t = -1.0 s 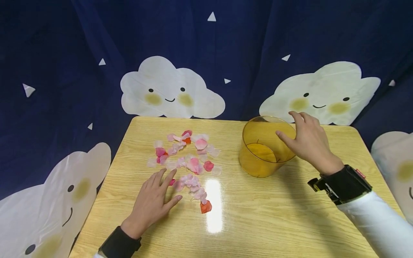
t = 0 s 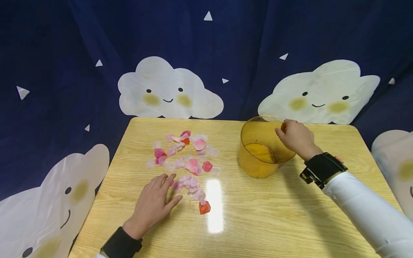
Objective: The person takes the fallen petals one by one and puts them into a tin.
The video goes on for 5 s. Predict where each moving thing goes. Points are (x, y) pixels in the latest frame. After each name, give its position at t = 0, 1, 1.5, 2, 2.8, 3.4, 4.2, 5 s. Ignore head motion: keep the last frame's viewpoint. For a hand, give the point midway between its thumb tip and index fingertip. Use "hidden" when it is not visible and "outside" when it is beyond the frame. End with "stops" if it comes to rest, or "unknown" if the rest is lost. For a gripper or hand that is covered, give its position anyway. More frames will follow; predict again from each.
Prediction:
pale pink petal cluster: (176, 149) (176, 149) (176, 149) (176, 149) (177, 145) (178, 146) (180, 147) (197, 141)
left hand: (180, 185) (177, 171) (175, 155) (177, 148) (174, 147) (173, 145) (175, 144) (192, 137)

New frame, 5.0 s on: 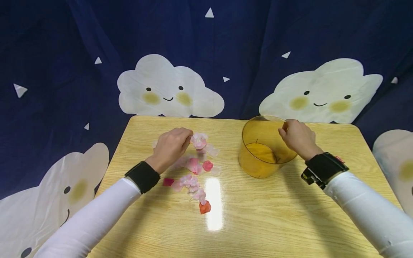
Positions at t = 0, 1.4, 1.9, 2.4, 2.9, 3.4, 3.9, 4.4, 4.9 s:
pale pink petal cluster: (197, 140) (249, 141) (260, 147) (255, 155) (249, 162) stops
left hand: (193, 136) (243, 133) (255, 140) (257, 150) (244, 148) (221, 149) (198, 149) (187, 155) (185, 165)

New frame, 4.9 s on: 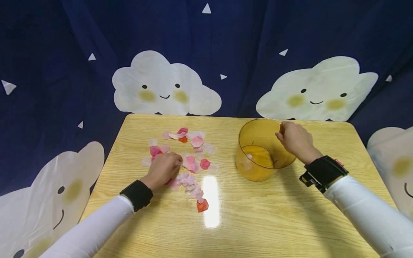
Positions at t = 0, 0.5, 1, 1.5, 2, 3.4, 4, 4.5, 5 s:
pale pink petal cluster: (182, 161) (184, 162) (185, 158) (184, 157) (183, 156) (192, 153) hidden hidden hidden
left hand: (182, 164) (184, 166) (183, 162) (181, 159) (183, 151) (197, 140) (211, 131) (233, 133) (249, 138)

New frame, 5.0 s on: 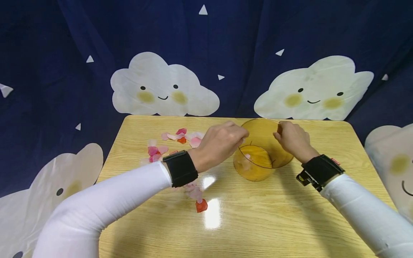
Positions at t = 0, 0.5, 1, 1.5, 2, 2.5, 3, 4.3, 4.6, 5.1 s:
pale pink petal cluster: hidden hidden (256, 155) (252, 172) stops
left hand: (246, 137) (258, 141) (259, 150) (255, 140) (228, 129) (208, 129) (191, 130) (184, 175) (183, 179) (181, 178)

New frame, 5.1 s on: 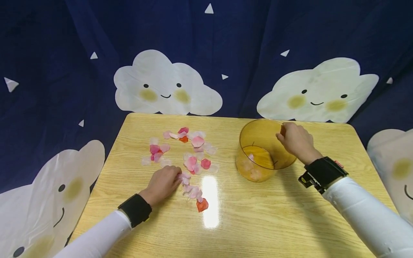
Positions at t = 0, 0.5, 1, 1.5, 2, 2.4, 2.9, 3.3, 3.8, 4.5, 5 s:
pale pink petal sprig: (185, 178) (182, 174) (182, 168) (183, 163) (187, 158) (191, 155) (196, 153) (204, 149) (214, 145) (229, 138) (244, 140)
left hand: (182, 177) (180, 173) (180, 168) (183, 162) (187, 157) (190, 155) (195, 154) (202, 151) (213, 147) (228, 140) (243, 142)

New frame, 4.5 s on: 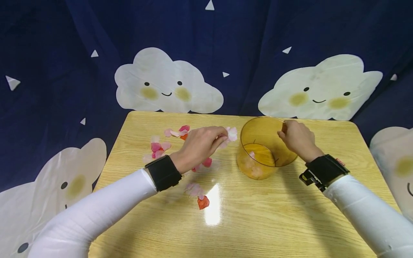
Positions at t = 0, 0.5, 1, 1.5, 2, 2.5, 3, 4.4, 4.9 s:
pale pink petal sprig: (230, 136) (245, 138) (257, 139) (261, 144) (255, 154) (249, 164) stops
left hand: (229, 139) (244, 140) (256, 140) (259, 145) (261, 150) (256, 142) (239, 136) (208, 159) (201, 171)

